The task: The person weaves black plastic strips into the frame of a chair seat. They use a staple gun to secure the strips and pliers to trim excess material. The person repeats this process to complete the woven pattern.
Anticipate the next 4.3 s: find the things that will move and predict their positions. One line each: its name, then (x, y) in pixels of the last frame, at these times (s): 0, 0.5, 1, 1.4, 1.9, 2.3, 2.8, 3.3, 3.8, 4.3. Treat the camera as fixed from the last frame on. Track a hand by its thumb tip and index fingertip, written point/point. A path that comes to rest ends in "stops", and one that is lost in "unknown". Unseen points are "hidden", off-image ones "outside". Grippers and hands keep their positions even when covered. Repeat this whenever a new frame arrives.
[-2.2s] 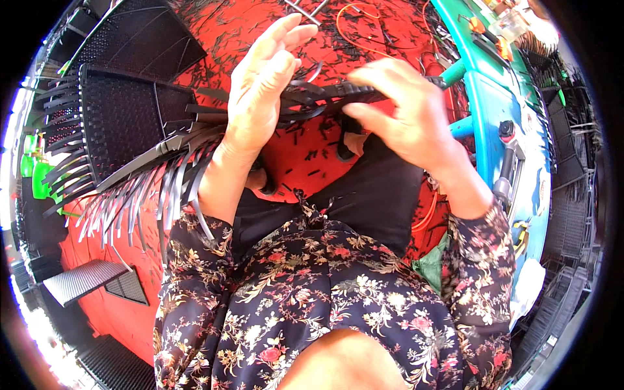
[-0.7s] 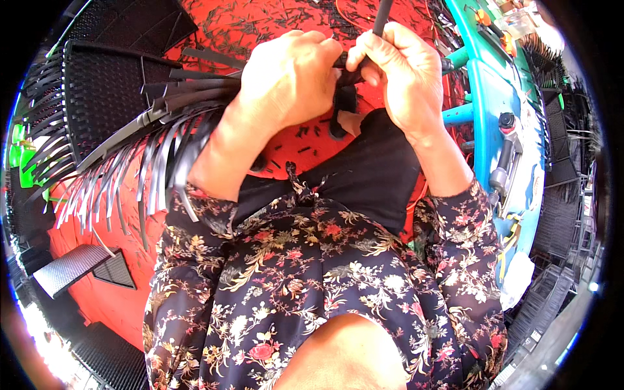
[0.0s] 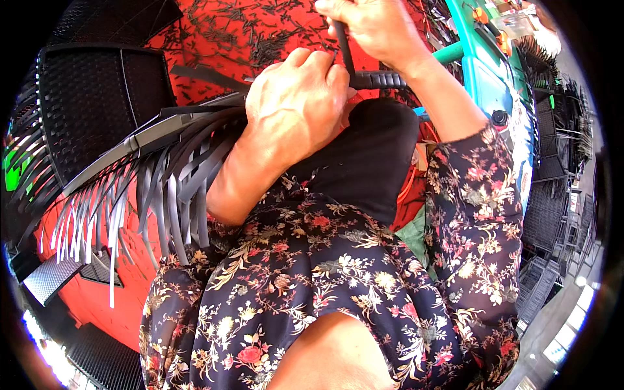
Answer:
black woven chair seat frame: (239, 112) (312, 93) (322, 85) (326, 85) (334, 77) (337, 75) (343, 70) (323, 49) (322, 46) (325, 43)
black plastic strip: (344, 49) (331, 50) (327, 47) (325, 39) (333, 36) (342, 37) (352, 38) (350, 31) (338, 21) (348, 52)
left hand: (346, 95)/(337, 81) (327, 92)/(349, 71) (314, 92)/(343, 70) (311, 88)/(347, 68) (312, 83)/(348, 63) (311, 78)/(356, 59) (316, 72)/(357, 55) (330, 35)/(352, 20) (324, 23)/(342, 10) (330, 29)/(350, 14)
right hand: (320, 6)/(339, 20) (307, 36)/(324, 38) (336, 44)/(312, 35) (336, 29)/(311, 30) (334, 51)/(308, 44) (347, 56)/(312, 47) (353, 49)/(314, 28) (338, 48)/(360, 21) (344, 32)/(355, 19) (423, 41)/(393, 66)

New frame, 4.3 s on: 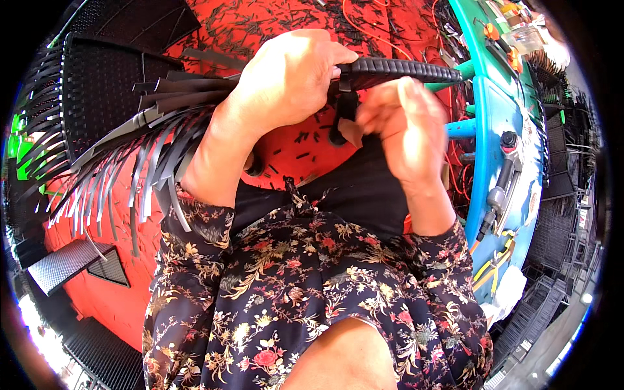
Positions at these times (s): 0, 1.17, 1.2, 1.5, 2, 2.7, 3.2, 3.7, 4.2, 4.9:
black woven chair seat frame: (327, 80) (257, 129) (256, 130) (256, 130) (308, 116) (345, 109) (340, 100) (294, 119) (295, 109) (273, 121)
gray pneumatic staple gun: (507, 174) (507, 174) (507, 174) (507, 174) (507, 174) (507, 174) (507, 174) (502, 180) (438, 210) (399, 177)
black plastic strip: (346, 88) (379, 130) (377, 126) (358, 80) (349, 75) (321, 68) (321, 75) hidden hidden hidden
left hand: (330, 67)/(348, 52) (343, 114)/(343, 106) (345, 115)/(344, 107) (346, 116)/(338, 105) (343, 118)/(332, 109) (337, 117)/(346, 98) (326, 107)/(329, 90) (330, 119)/(337, 103) (340, 99)/(337, 87) (345, 102)/(349, 89)
right hand: (405, 78)/(381, 100) (380, 101)/(377, 122) (383, 100)/(377, 121) (364, 106)/(366, 60) (343, 88)/(346, 86) (324, 84)/(339, 81) (496, 147)/(511, 153) (493, 172)/(499, 179) (463, 237)/(459, 225) (406, 233)/(411, 220)

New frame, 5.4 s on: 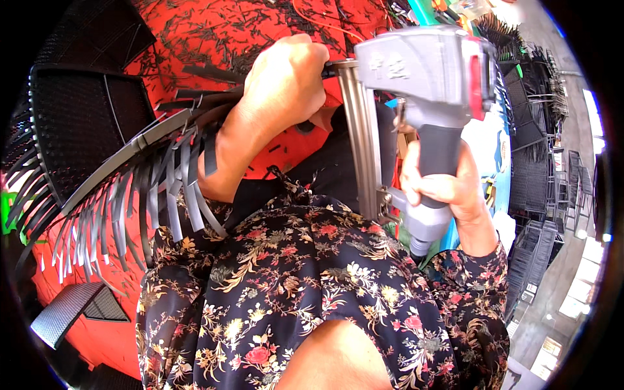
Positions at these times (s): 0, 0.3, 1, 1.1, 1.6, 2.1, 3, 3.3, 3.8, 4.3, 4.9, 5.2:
black woven chair seat frame: (244, 97) (277, 85) (281, 61) (271, 62) (275, 57) (285, 51) (265, 58) (266, 57) (273, 55) (258, 58) (257, 47) (250, 44)
gray pneumatic staple gun: (429, 127) (487, 125) (473, 122) stops
wooden-handled hammer: hidden hidden hidden (480, 229) (480, 229) (490, 221) (351, 31) (350, 31) (508, 183) (475, 232) (472, 247) (472, 247)
yellow-handled pliers: hidden hidden (489, 209) (489, 209) (489, 209) (489, 209) (489, 209) (489, 209) (489, 209) (489, 209) (481, 198) (485, 198)
left hand: (310, 74)/(318, 59) (304, 76)/(310, 59) (232, 37)/(231, 27) (219, 33)/(218, 24) (230, 21)/(228, 12) (265, 27)/(265, 10) outside outside (249, 20)/outside (223, 8)/outside outside outside
right hand: (416, 184)/(418, 168) (484, 131)/(479, 120) (489, 154)/(500, 152) (487, 195)/(495, 192) (484, 241)/(484, 245) (480, 227)/(482, 226) (387, 113)/(380, 67) (389, 115)/(382, 69) (499, 187)/(507, 178) (489, 196)/(493, 201) (464, 189)/(478, 193) (471, 207)/(484, 201)

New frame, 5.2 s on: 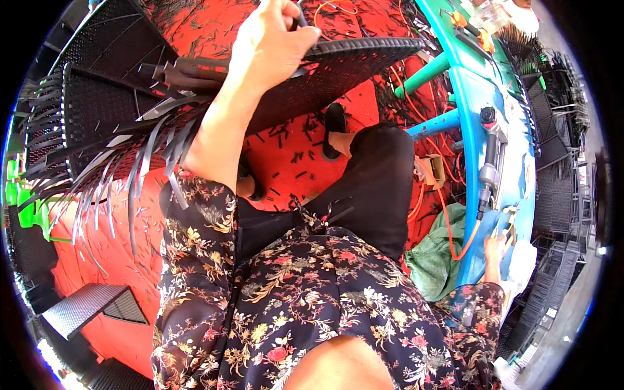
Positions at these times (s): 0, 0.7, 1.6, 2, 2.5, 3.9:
black woven chair seat frame: (293, 86) (295, 88) (307, 94) (298, 95) (297, 97) (292, 101)
yellow-handled pliers: (501, 232) (415, 82) (437, 75) (510, 222) hidden (493, 209)
black plastic strip: (300, 18) (318, 27) hidden hidden hidden hidden
black plastic strip: hidden hidden hidden (302, 80) (302, 80) (316, 54)
left hand: (301, 36)/(292, 24) (315, 35)/(306, 40) (330, 80)/(333, 68) (300, 43)/(336, 21) (299, 45)/(320, 3) (352, 179)/(360, 167)
right hand: (489, 239)/(501, 234) (424, 102)/(421, 67) (425, 85)/(429, 61) (500, 220)/(509, 218) (437, 137)/(442, 107) (323, 74)/(322, 69)

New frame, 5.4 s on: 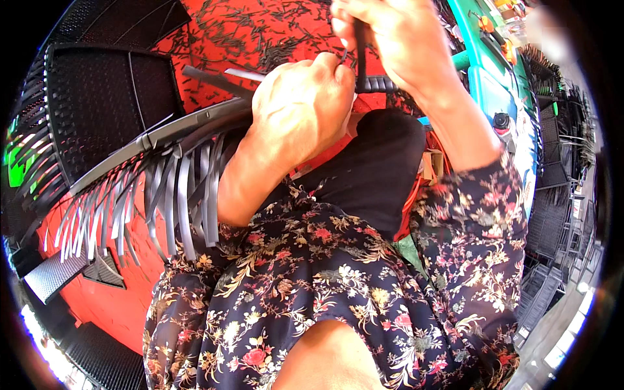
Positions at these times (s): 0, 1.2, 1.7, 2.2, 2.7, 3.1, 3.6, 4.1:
black woven chair seat frame: (253, 107) (329, 81) (326, 76) (322, 77) (315, 72) (322, 71) (328, 74) (329, 74)
black plastic strip: (361, 51) (338, 44) (346, 39) hidden hidden hidden (346, 36) (350, 40)
left hand: (343, 96)/(340, 80) (314, 83)/(346, 58) (307, 68)/(336, 45) (309, 72)/(343, 53) (307, 51)/(345, 35) (310, 57)/(343, 40) (317, 65)/(348, 47) (321, 67)/(350, 49)
right hand: outside/(338, 21) (338, 34)/(317, 32) (334, 35)/(323, 31) (336, 41)/(327, 37) (341, 26)/(335, 23) (350, 36)/(327, 30) (344, 46)/(326, 39) (353, 49)/(333, 44)

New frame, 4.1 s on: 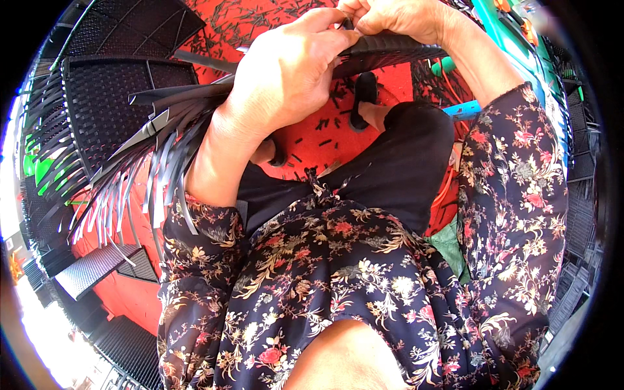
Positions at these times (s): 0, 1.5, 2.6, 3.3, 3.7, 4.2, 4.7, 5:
black woven chair seat frame: (336, 60) (303, 48) (313, 72) (290, 88) (283, 86) (332, 54) (308, 66) (319, 64)
black plastic strip: (348, 24) (291, 25) (371, 77) (354, 50) (362, 37) (346, 19) (316, 15) hidden
left hand: (327, 55)/(353, 34) (313, 34)/(324, 8) (349, 58)/(363, 37) (349, 58)/(354, 41) (355, 58)/(342, 49) (347, 35)/(328, 41) (320, 28)/(321, 28) (320, 22)/(300, 31)
right hand: (362, 38)/(342, 35) (307, 57)/(296, 41) (363, 70)/(367, 94) (360, 39)/(371, 64) (381, 4)/(385, 24) (382, 46)/(369, 23) (348, 39)/(345, 16) (346, 31)/(343, 7)

